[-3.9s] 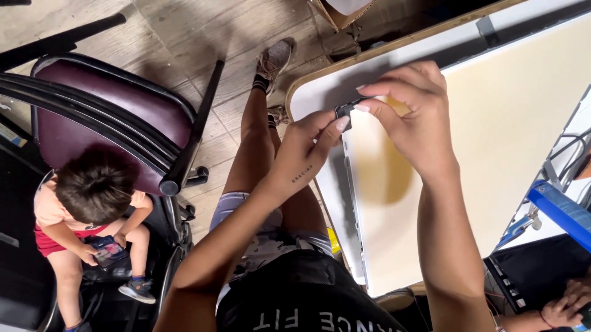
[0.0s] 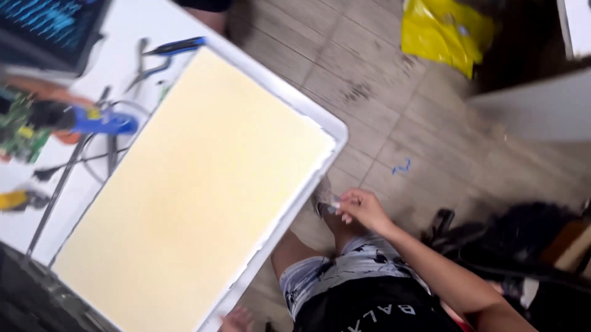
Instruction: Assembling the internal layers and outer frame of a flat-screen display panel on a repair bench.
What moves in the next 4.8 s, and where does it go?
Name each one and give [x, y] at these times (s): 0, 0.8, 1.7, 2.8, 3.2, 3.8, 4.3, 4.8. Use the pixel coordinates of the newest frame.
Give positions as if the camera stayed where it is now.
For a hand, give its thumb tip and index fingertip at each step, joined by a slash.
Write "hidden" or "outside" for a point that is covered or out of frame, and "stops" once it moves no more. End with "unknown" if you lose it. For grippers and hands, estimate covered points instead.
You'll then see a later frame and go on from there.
gray L-shaped corner clip: [331, 206] [354, 144] [352, 136] [351, 143] [351, 144] [350, 143] [350, 144] [348, 148]
right hand: [337, 204]/[338, 203] [354, 145]/[357, 138] [352, 138]/[355, 133] [343, 153]/[349, 149] [344, 151]/[343, 149] [346, 151]/[344, 151] [348, 150]/[344, 150] [343, 156]/[342, 160]

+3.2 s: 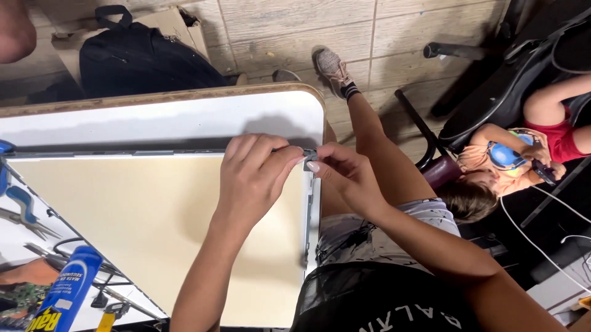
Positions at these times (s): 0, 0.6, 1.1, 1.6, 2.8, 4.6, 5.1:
black L-shaped corner clip: hidden hidden hidden hidden hidden [55, 331] [64, 311]
left hand: [297, 154]/[299, 153] [294, 158]/[293, 154] [296, 151]/[297, 145] [309, 156]/[303, 150] [325, 273]/[326, 263] [87, 323]/[76, 325] [70, 305]/[68, 306]
right hand: [308, 166]/[304, 159] [311, 162]/[307, 160] [312, 159]/[306, 157] [310, 165]/[313, 170] [297, 151]/[303, 138] unknown

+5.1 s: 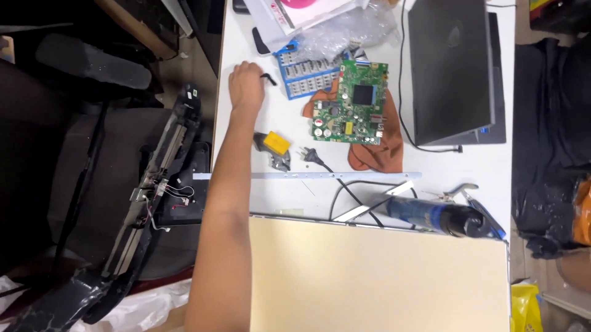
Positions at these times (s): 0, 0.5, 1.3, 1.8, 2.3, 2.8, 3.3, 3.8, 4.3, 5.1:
black L-shaped corner clip: [268, 77] [318, 222] [516, 284] [513, 242] [510, 240] [502, 238] [506, 238] [507, 238] [505, 238] [502, 240]
left hand: [260, 77]/[260, 74] [300, 223]/[299, 226] [509, 284]/[509, 280] [501, 241]/[504, 238] [498, 239]/[501, 237] [498, 239]/[493, 235] [500, 237]/[502, 233] [498, 234]/[496, 232] [495, 240]/[496, 237] [493, 233]/[487, 232]

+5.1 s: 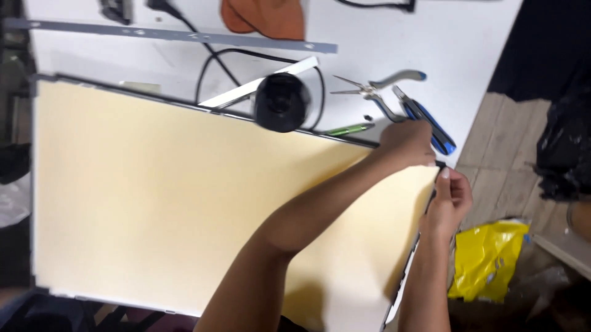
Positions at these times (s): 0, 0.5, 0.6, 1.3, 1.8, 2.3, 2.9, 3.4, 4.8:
flat display panel with cream sheet: [217, 226] [217, 226] [217, 226] [217, 226] [217, 226] [217, 226] [217, 226] [217, 226] [193, 228]
left hand: [432, 154]/[427, 152] [435, 161]/[425, 161] [432, 158]/[424, 163] [449, 164]/[440, 160] [369, 216]/[369, 212] [164, 278]/[168, 269] [50, 310]/[53, 298] [36, 278]/[62, 266] [42, 292]/[64, 294]
right hand: [446, 171]/[440, 172] [447, 155]/[441, 167] [448, 155]/[442, 166] [441, 176]/[438, 176] [446, 161]/[444, 165] [452, 145]/[448, 176] [447, 192]/[432, 215] unknown

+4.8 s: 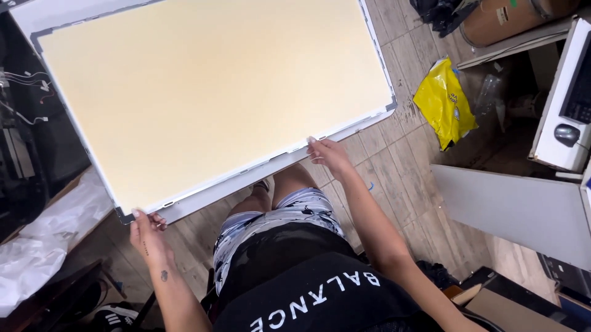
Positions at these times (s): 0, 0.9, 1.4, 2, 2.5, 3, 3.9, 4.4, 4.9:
flat display panel with cream sheet: [217, 92] [218, 86] [223, 78] [230, 87] [235, 91] [241, 90] [231, 87] [235, 83] [235, 83]
left hand: [132, 211]/[150, 213] [93, 199]/[113, 208] [103, 187]/[116, 211] [92, 159]/[109, 186] [81, 126]/[82, 137] [47, 55]/[53, 69] [31, 42]/[42, 67] [58, 55]/[50, 58] [148, 171]/[154, 172]
right hand: [311, 138]/[309, 146] [370, 123]/[356, 126] [397, 103]/[394, 105] [379, 38]/[374, 51] outside outside outside outside [327, 20]/[325, 31]

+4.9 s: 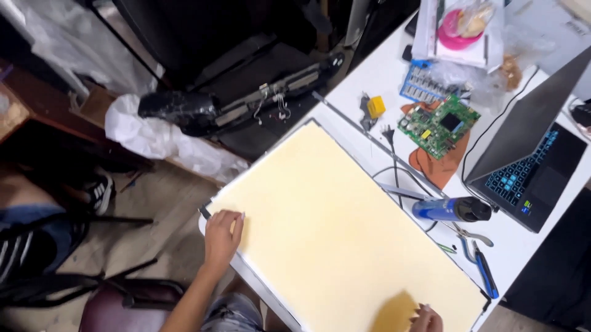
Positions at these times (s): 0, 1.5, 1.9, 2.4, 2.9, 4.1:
flat display panel with cream sheet: [337, 249] [342, 250] [344, 245] [339, 243] [331, 231] [334, 234]
left hand: [242, 217]/[241, 219] [226, 193]/[219, 193] [221, 215]/[213, 219] [218, 213]/[207, 219] [213, 200]/[207, 209] [213, 205]/[207, 214]
right hand: [429, 306]/[420, 305] [303, 303]/[291, 314] [286, 300]/[280, 304] [279, 291]/[276, 297] [313, 321]/[303, 321] outside

